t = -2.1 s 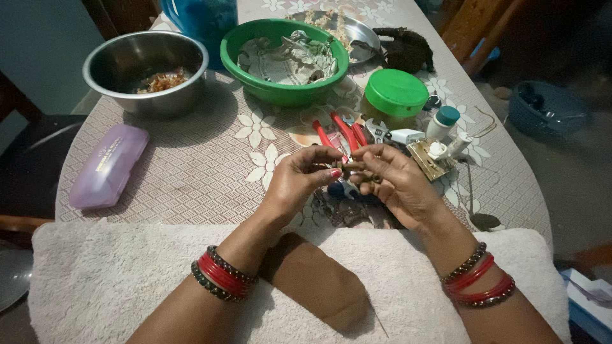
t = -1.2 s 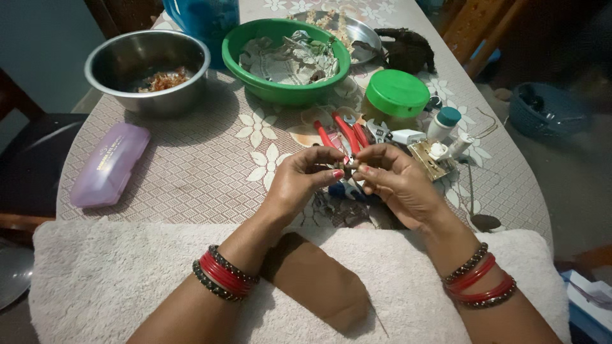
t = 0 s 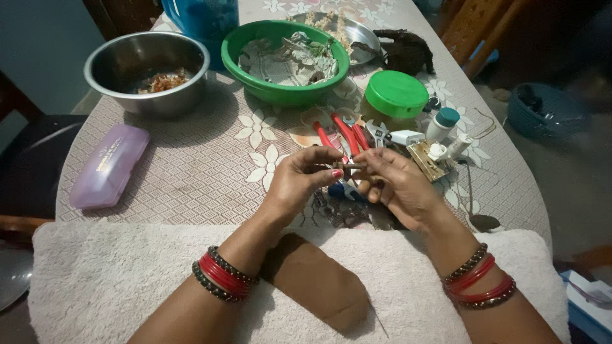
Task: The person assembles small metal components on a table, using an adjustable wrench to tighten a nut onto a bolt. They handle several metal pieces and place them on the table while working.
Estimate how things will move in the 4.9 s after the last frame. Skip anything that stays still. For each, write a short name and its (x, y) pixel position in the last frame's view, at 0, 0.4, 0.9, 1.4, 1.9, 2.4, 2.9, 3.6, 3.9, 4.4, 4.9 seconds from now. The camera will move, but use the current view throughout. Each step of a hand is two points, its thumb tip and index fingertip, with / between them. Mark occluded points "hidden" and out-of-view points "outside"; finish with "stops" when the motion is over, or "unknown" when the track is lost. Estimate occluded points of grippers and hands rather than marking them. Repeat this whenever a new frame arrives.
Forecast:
left hand: (337, 174)/(339, 156) (335, 172)/(338, 156) (333, 170)/(337, 153) (331, 166)/(335, 151) (344, 179)/(343, 158) (348, 181)/(346, 160) (345, 174)/(347, 159) (346, 175)/(344, 164) (345, 175)/(340, 168) (342, 167)/(341, 173) (340, 162)/(341, 196)
right hand: (369, 158)/(358, 162) (374, 159)/(365, 155) (369, 167)/(366, 153) (367, 171)/(367, 158) (364, 162)/(357, 166) (361, 168)/(354, 172) (359, 173)/(357, 165) (365, 167)/(359, 165) (361, 168)/(358, 169) (359, 176)/(356, 164) (355, 181)/(355, 166)

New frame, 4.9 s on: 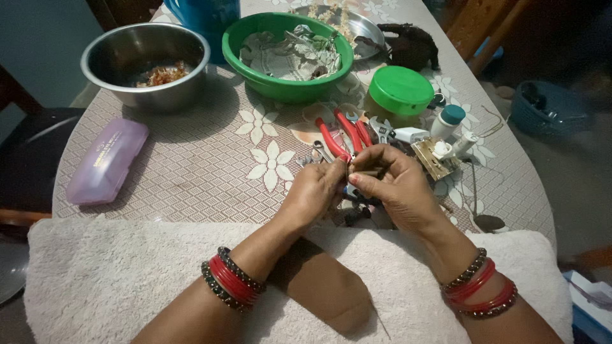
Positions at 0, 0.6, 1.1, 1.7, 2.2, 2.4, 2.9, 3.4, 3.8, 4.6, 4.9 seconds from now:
left hand: (342, 159)/(343, 193) (350, 175)/(348, 162) (348, 162)/(346, 177) (346, 156)/(344, 166) (355, 170)/(347, 160) (352, 166)/(344, 167) (351, 173)/(353, 157) (352, 166)/(343, 163) (351, 175)/(346, 154) (345, 157)/(342, 188) (353, 175)/(354, 154)
right hand: (358, 178)/(358, 163) (368, 166)/(366, 160) (363, 169)/(361, 161) (369, 165)/(367, 160) (370, 161)/(365, 160) (365, 169)/(362, 162) (370, 163)/(366, 159) (366, 169)/(362, 162) (372, 162)/(368, 156) (366, 167)/(362, 162) (373, 159)/(368, 158)

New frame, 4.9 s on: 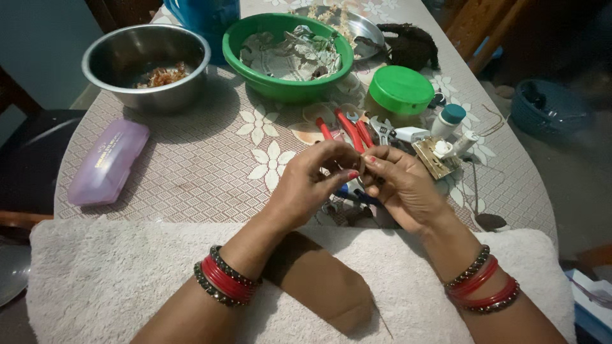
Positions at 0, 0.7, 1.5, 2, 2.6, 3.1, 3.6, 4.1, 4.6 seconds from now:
left hand: (354, 175)/(354, 154) (341, 155)/(344, 159) (344, 151)/(338, 187) (351, 168)/(346, 161) (351, 169)/(348, 151) (346, 162)/(348, 171) (352, 169)/(349, 158) (354, 176)/(351, 158) (346, 160)/(348, 173)

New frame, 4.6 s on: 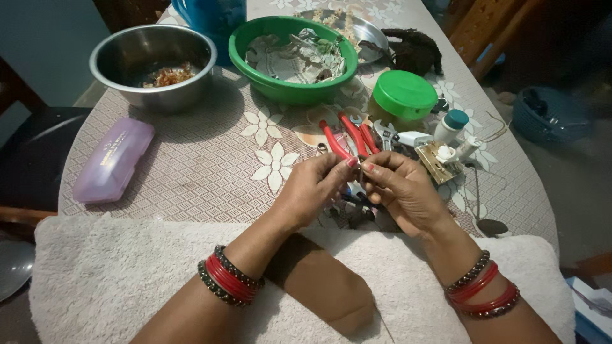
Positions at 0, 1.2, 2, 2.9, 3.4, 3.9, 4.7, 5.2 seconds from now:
left hand: (349, 163)/(352, 176) (356, 176)/(352, 153) (355, 172)/(348, 152) (346, 163)/(343, 163) (352, 167)/(348, 161) (349, 167)/(340, 165) (344, 159)/(344, 157) (350, 165)/(348, 167)

